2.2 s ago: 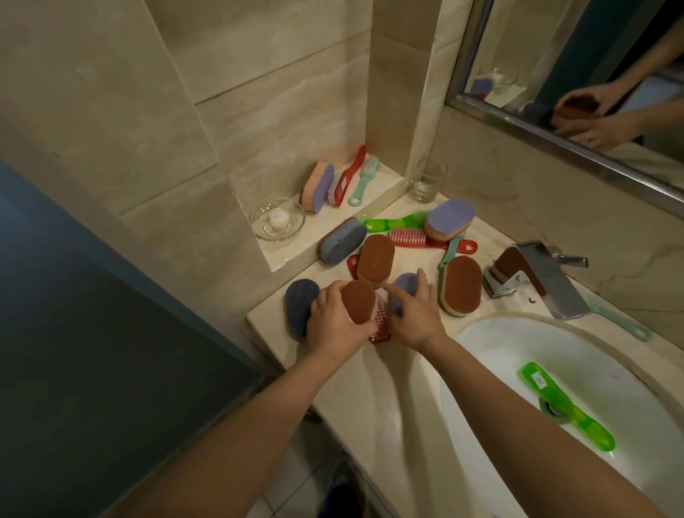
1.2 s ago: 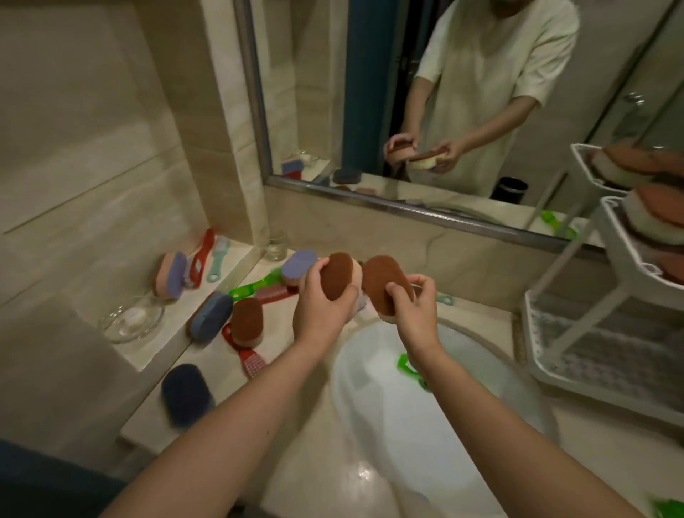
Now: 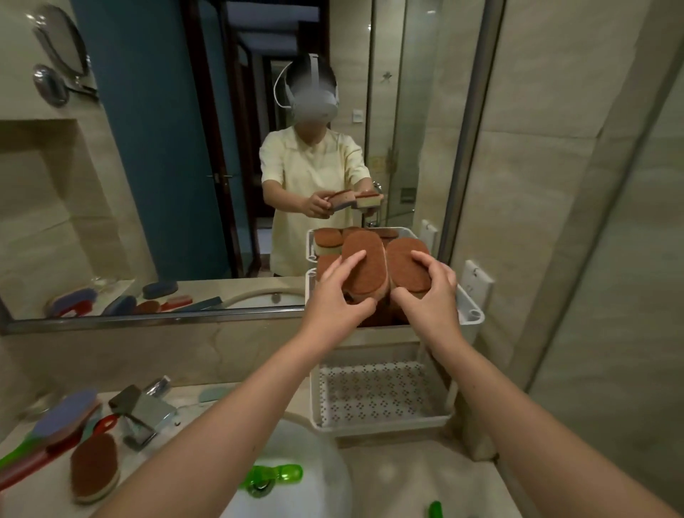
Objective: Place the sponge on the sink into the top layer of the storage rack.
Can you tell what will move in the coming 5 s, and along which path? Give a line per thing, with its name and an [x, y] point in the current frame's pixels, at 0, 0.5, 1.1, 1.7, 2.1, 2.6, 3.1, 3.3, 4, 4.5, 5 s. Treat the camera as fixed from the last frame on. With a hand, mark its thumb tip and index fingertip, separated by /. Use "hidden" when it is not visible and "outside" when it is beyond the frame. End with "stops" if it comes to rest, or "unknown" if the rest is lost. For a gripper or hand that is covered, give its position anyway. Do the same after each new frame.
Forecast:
brown and peach oval sponge: [366, 265] [408, 248] [405, 269] stops
brown and yellow oval sponge: [408, 266] [440, 252] [433, 265] stops
brown and peach oval sponge: outside outside outside outside outside outside outside outside outside outside [32, 411]
left hand: [374, 299]/[364, 249] [420, 262]/[404, 241] [412, 280]/[398, 262] [399, 276]/[390, 256] [318, 305]/[320, 286] [167, 404]/[166, 377] outside outside outside outside outside
right hand: [393, 291]/[407, 254] [434, 261]/[445, 244] [432, 272]/[441, 256] [421, 272]/[422, 250] [345, 300]/[338, 271] [205, 388]/[186, 357] [4, 501]/outside outside outside outside [13, 435]/[6, 420]

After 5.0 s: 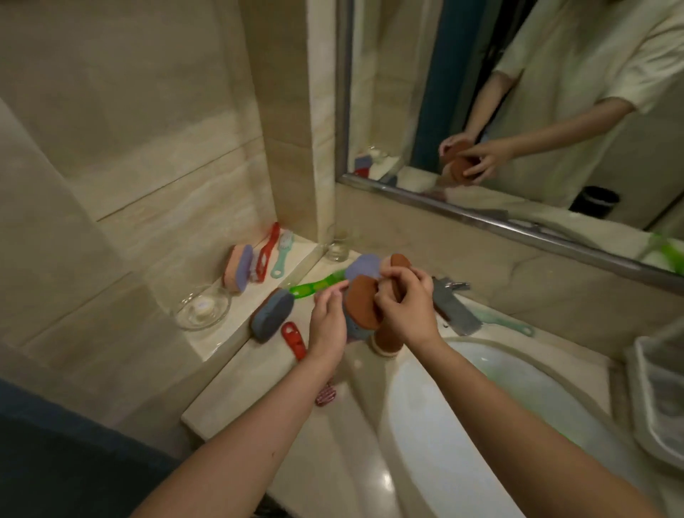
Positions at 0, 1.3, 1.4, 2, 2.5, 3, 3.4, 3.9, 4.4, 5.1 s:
blue and brown oval sponge: [360, 307] outside outside outside outside outside outside stops
brown and peach oval sponge: [398, 276] outside outside outside outside outside outside stops
left hand: [336, 290]/[349, 280] outside outside outside outside outside outside outside [521, 316]/[546, 274] [267, 297]/[262, 268]
right hand: [381, 289]/[379, 274] outside outside outside outside outside outside outside [572, 319]/[567, 274] [306, 296]/[297, 262]

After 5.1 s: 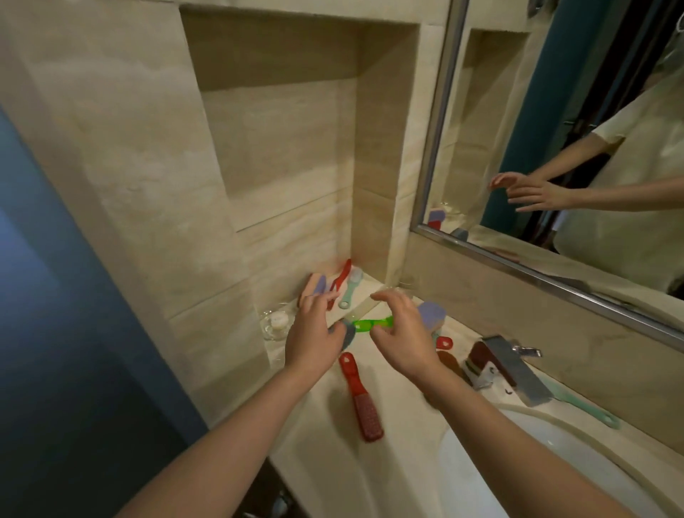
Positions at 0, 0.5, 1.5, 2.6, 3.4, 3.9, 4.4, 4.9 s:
peach and purple oval sponge: [313, 288] [313, 288] [317, 287] [494, 299] outside outside outside outside
blue and brown oval sponge: [347, 332] [347, 332] [338, 336] [544, 315] outside hidden outside outside
left hand: [340, 320]/[340, 294] [320, 310]/[312, 285] [310, 294]/[296, 269] [499, 313]/[474, 281] outside outside outside outside
right hand: [374, 326]/[371, 295] [343, 331]/[337, 308] [350, 336]/[348, 325] [560, 308]/[548, 300] outside outside outside outside

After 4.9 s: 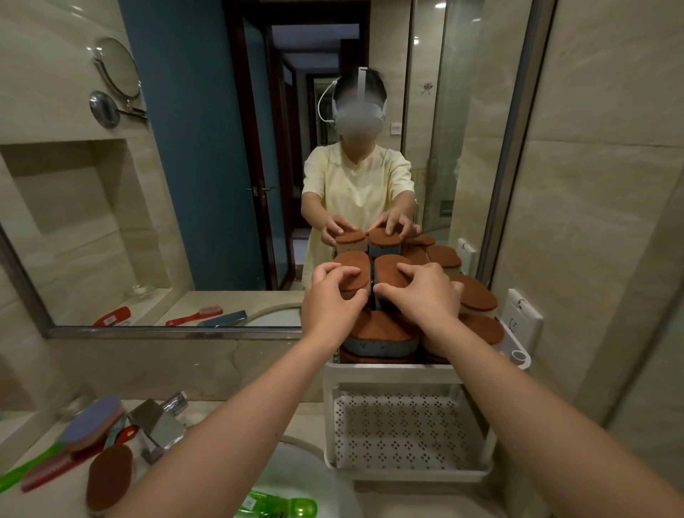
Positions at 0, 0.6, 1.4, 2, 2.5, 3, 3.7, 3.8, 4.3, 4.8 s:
peach and purple oval sponge: [92, 423] [92, 423] [92, 423] [92, 423] [92, 423] [92, 420] [105, 416] [103, 412] [99, 386] [163, 342]
brown and yellow oval sponge: [109, 477] [109, 477] [109, 477] [109, 477] [109, 477] [106, 476] [113, 461] [109, 455] [94, 407] [171, 366]
left hand: [367, 284]/[360, 269] [363, 289]/[359, 266] [168, 352]/[168, 337] [24, 445]/[23, 430] [31, 463]/[34, 445] [65, 446]/[68, 421] [85, 425]/[80, 415] [74, 419]/[74, 410] [38, 392]/[57, 383] [136, 356]/[125, 335]
right hand: [373, 279]/[399, 263] [370, 284]/[394, 258] [197, 348]/[189, 319] [66, 431]/[71, 404] [61, 472]/[87, 437] [80, 485]/[111, 439] [88, 459]/[120, 434] [88, 451]/[110, 431] [68, 406]/[107, 375] [153, 370]/[172, 342]

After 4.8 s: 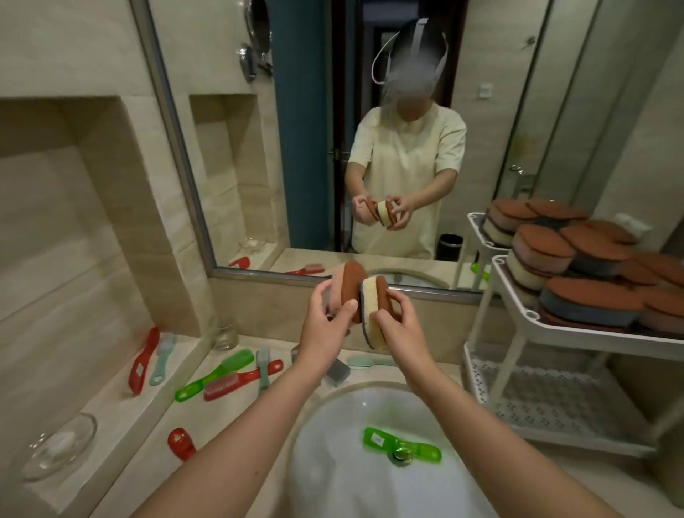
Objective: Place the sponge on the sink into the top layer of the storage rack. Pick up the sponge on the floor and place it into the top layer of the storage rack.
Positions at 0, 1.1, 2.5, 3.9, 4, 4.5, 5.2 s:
peach and purple oval sponge: [346, 289] [656, 216] [636, 255] hidden hidden hidden hidden
brown and yellow oval sponge: [375, 311] outside outside hidden hidden hidden hidden
left hand: [353, 298]/[334, 279] outside/[683, 202] [671, 268]/[638, 247] outside outside unknown
right hand: [373, 312]/[379, 289] outside [680, 261]/outside outside outside unknown

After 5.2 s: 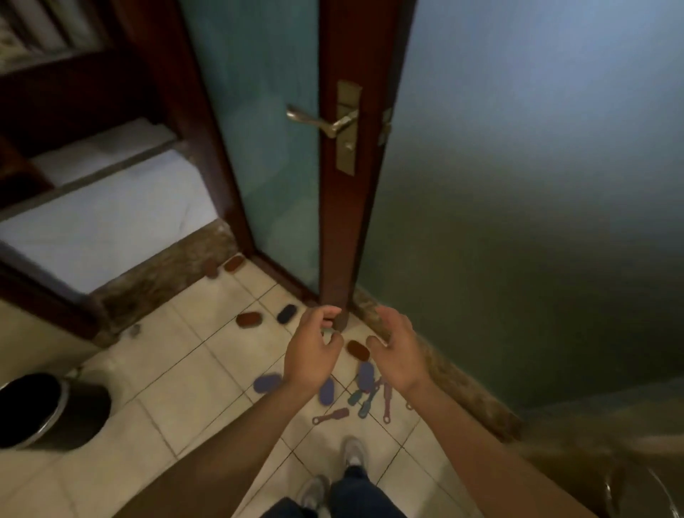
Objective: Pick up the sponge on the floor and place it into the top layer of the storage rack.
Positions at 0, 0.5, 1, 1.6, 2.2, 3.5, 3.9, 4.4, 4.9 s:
worn brown oval sponge: [212, 267] [212, 267] [212, 267] [212, 267] [212, 267] [210, 268] [193, 248] [177, 196] [205, 185]
reddish-brown oval sponge: [234, 263] [234, 263] [234, 263] [234, 263] [234, 263] [235, 263] [212, 249] [200, 201] [214, 202]
left hand: [337, 334]/[341, 311] [272, 316]/[262, 295] [178, 285]/[164, 268] [105, 238]/[98, 223] [146, 205]/[146, 196] [207, 272]/[210, 263] [194, 251]/[188, 250] [175, 200]/[173, 196] [200, 194]/[213, 181]
right hand: [371, 339]/[375, 309] [306, 302]/[300, 276] [211, 273]/[212, 248] [142, 225]/[152, 207] [174, 200]/[186, 193] [225, 265]/[241, 259] [201, 250]/[221, 244] [186, 202]/[210, 195] [197, 200]/[225, 199]

